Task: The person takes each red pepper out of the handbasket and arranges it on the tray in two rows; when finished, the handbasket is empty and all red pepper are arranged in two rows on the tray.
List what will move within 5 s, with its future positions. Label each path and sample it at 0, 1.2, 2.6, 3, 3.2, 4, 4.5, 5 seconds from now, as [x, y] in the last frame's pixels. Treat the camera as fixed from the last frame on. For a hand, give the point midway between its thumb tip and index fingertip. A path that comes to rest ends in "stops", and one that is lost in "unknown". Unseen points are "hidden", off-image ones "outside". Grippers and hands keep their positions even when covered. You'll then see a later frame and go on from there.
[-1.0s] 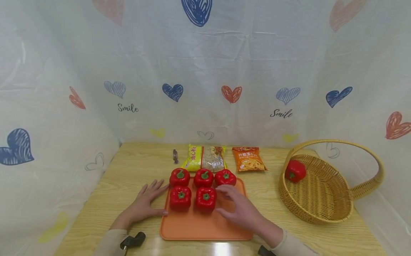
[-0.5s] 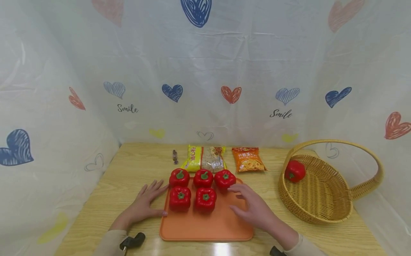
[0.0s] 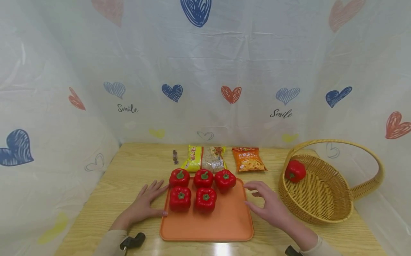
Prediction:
right hand: [244, 197] [287, 182] [293, 169] [292, 173] [291, 174] [297, 173] stops

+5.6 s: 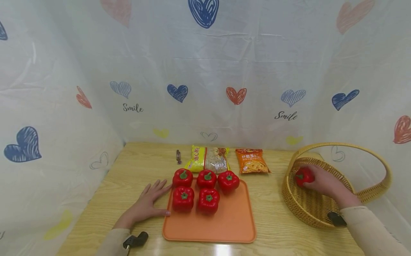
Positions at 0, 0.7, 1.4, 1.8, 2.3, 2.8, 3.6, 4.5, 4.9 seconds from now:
red bell pepper: [304, 177] [306, 177] [308, 179] [308, 179] [308, 181] [308, 182] [298, 182] [282, 187] [269, 190]
right hand: [301, 177] [302, 177] [306, 180] [306, 179] [308, 181] [308, 181] [300, 182] [281, 187] [269, 191]

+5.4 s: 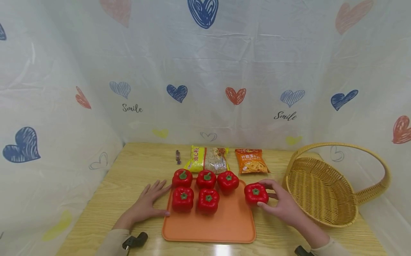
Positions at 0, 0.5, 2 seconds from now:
red bell pepper: [256, 194] [243, 199] [235, 201]
right hand: [256, 195] [244, 199] [235, 202]

